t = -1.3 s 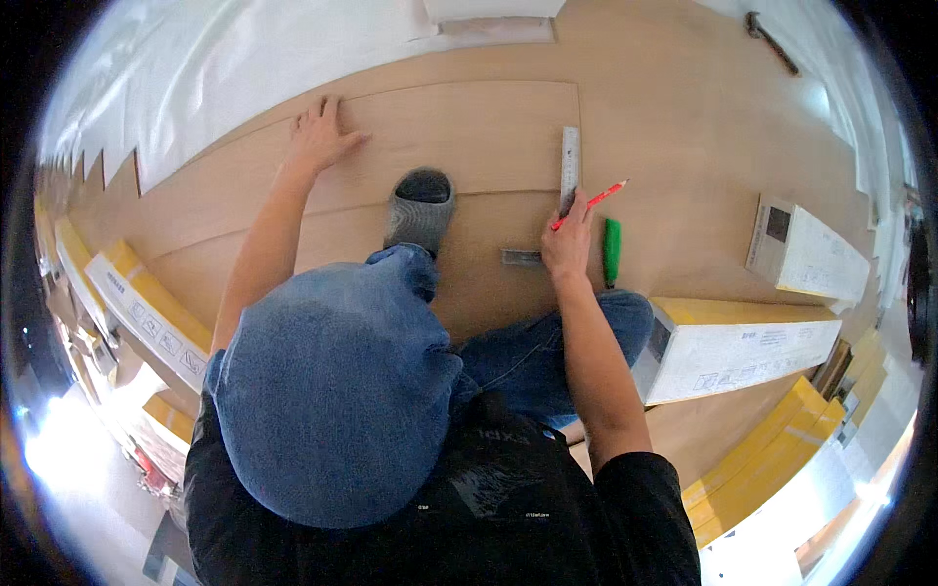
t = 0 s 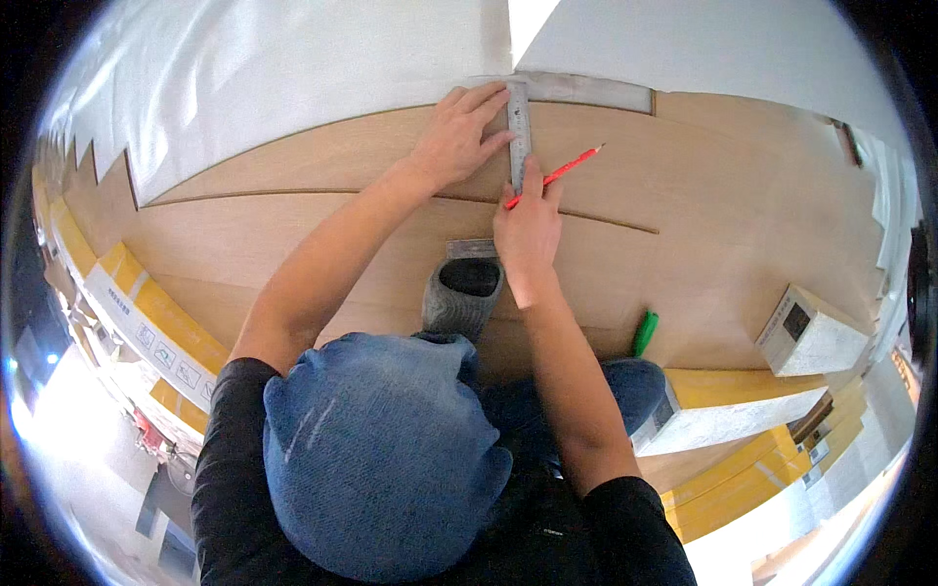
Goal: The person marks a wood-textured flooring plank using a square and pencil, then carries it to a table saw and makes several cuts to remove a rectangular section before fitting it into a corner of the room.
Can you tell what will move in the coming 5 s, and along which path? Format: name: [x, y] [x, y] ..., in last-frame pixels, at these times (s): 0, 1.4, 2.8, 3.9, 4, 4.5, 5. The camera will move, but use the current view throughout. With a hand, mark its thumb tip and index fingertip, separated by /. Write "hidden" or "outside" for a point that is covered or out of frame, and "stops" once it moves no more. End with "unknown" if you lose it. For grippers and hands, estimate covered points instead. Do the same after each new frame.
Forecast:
metal try square: [519, 176] [521, 156] [556, 298] stops
red pencil: [554, 176] [553, 175] [583, 303] stops
left hand: [509, 133]/[508, 90] [509, 142]/[505, 98] [531, 284]/[554, 251] [518, 273]/[556, 251] [517, 274]/[557, 251] unknown
right hand: [508, 189]/[533, 159] [508, 190]/[533, 157] [545, 311]/[569, 286] stops

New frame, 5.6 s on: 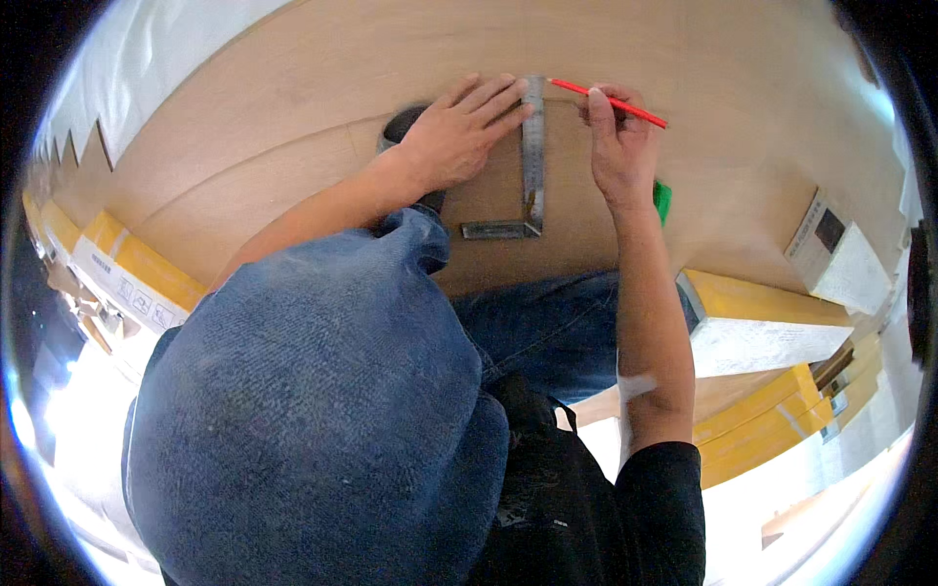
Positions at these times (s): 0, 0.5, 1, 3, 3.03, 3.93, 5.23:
metal try square: [533, 161] [535, 160] hidden [653, 153] stops
red pencil: [607, 103] [592, 88] [592, 86] [654, 171] stops
right hand: [595, 92]/[588, 90] [578, 82]/[579, 83] [577, 78]/[578, 79] [644, 180]/[661, 161] [643, 179]/[661, 161] [644, 179]/[661, 161] [654, 178]/[666, 164]

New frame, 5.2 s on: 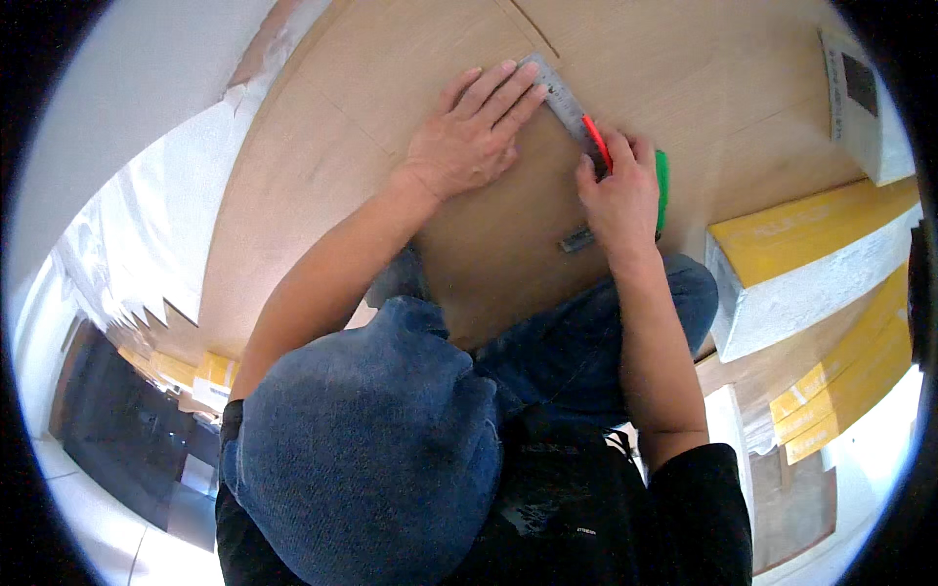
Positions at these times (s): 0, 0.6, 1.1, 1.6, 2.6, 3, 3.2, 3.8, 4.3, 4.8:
metal try square: [579, 126] [585, 136] [585, 136] [585, 135] [488, 107] [510, 92] stops
red pencil: [596, 141] [617, 36] [607, 31] [609, 42] [519, 99] [635, 114] stops
left hand: [507, 138]/[541, 92] [516, 142]/[543, 91] [517, 149]/[546, 92] [520, 145]/[549, 90] [469, 193]/[472, 147] stops
right hand: [594, 157]/[602, 130] [571, 36]/[580, 42] [562, 36]/[572, 42] [560, 43]/[575, 46] [535, 111]/[504, 80] [600, 111]/[625, 83] stops

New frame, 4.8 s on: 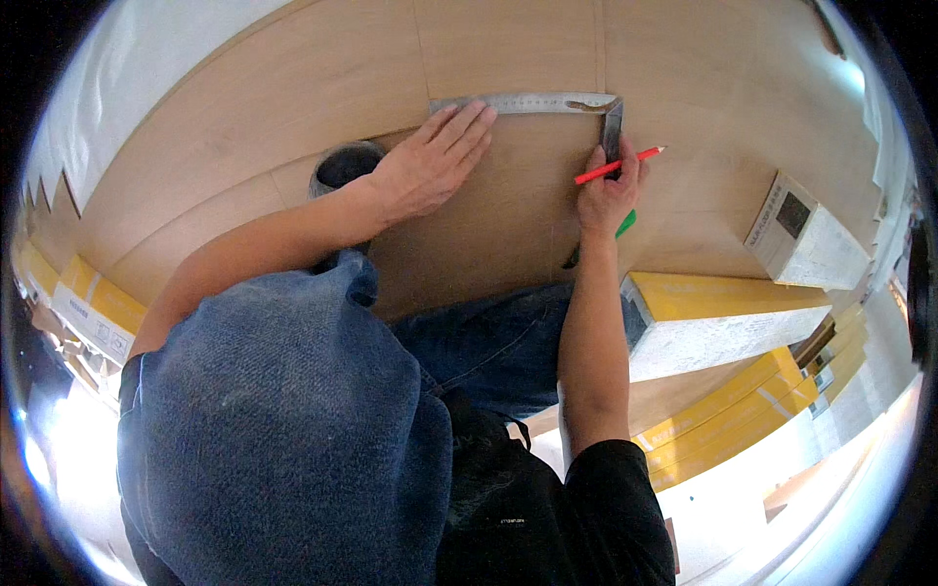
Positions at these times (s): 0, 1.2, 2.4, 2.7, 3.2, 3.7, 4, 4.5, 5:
red pencil: [620, 164] [620, 165] [620, 165] [611, 166] [492, 109] [622, 109] [638, 112] [643, 112] [555, 188]
left hand: [459, 171]/[484, 134] [470, 172]/[494, 138] [476, 174]/[497, 138] [482, 175]/[500, 137] [481, 182]/[499, 142] [472, 180]/[493, 137] [466, 176]/[489, 133] [467, 175]/[488, 134] [466, 201]/[492, 169]
right hand: [598, 152]/[622, 140] [598, 151]/[622, 139] [598, 151]/[621, 138] [584, 143]/[596, 122] [477, 112]/[476, 102] [601, 109]/[596, 100] [618, 109]/[615, 99] [624, 109]/[625, 101] [555, 219]/[559, 179]

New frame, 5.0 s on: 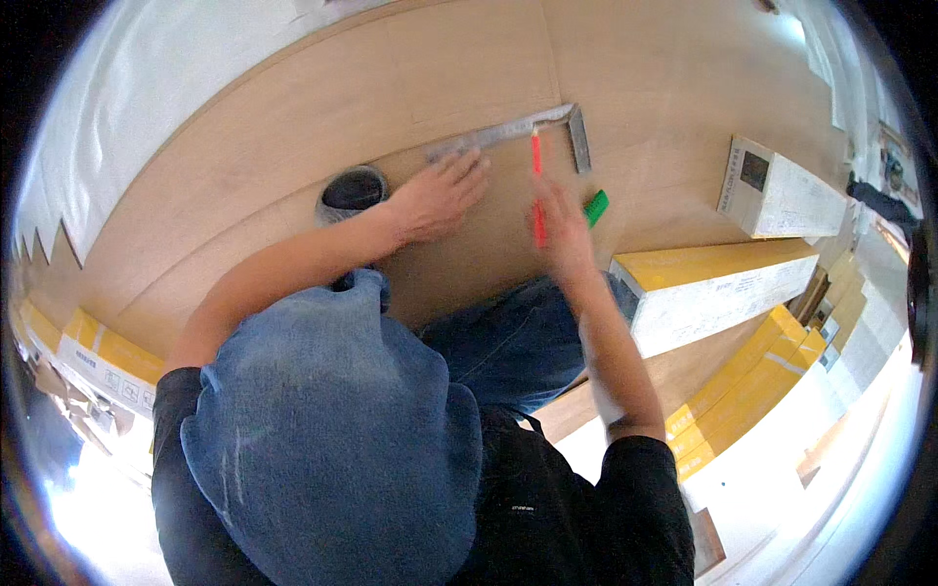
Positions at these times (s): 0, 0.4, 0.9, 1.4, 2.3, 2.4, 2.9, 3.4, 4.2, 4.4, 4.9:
wood-textured flooring plank: [267, 144] [269, 130] [302, 118] [281, 140] [102, 532] hidden outside outside outside outside outside
metal try square: [513, 129] [523, 152] [523, 152] [523, 152] [523, 152] [523, 152] hidden hidden hidden hidden hidden
red pencil: [538, 188] [531, 229] [546, 254] [546, 254] [546, 254] [546, 254] hidden hidden hidden hidden hidden
left hand: [461, 212]/[481, 181] [284, 102]/[269, 83] [242, 101]/[222, 98] [178, 189]/[173, 183] unknown
right hand: [542, 214]/[540, 178] [518, 230]/[530, 199] [535, 172]/[574, 173] [510, 176]/[550, 174] [288, 519]/[287, 516] [280, 561]/[275, 554] [296, 584]/[290, 568] outside outside outside [268, 576]/[267, 572]

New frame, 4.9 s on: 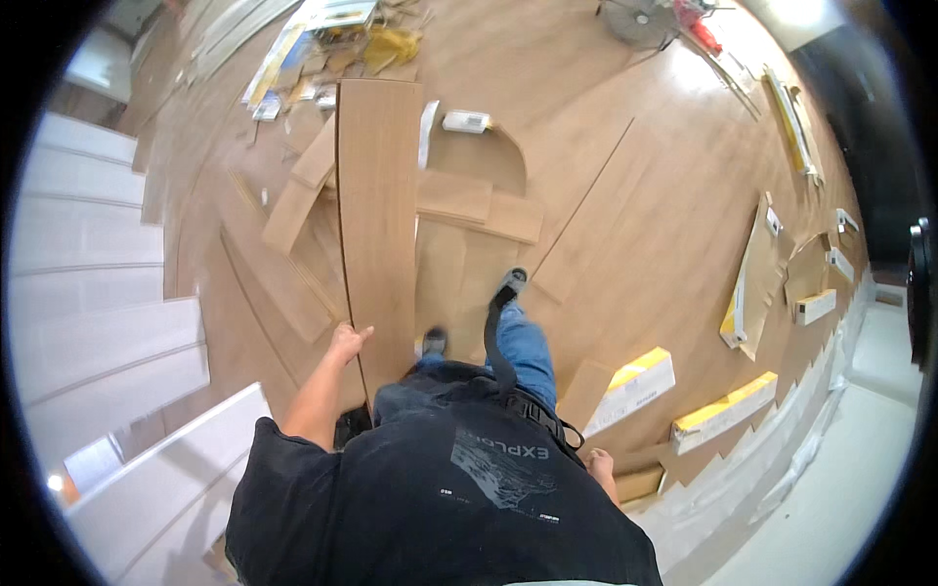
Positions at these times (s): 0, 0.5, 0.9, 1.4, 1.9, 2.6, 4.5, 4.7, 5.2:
wood-textured flooring plank: [384, 315] [474, 120] outside outside outside outside [327, 14] stops
left hand: [375, 325]/[362, 331] [459, 143]/[445, 149] outside outside outside outside [320, 32]/[326, 40] [326, 29]/[332, 37] [330, 23]/[337, 30]
right hand: [592, 446]/[589, 445] [659, 206]/[656, 206] [668, 105]/[667, 108] outside outside outside outside/[318, 5] stops

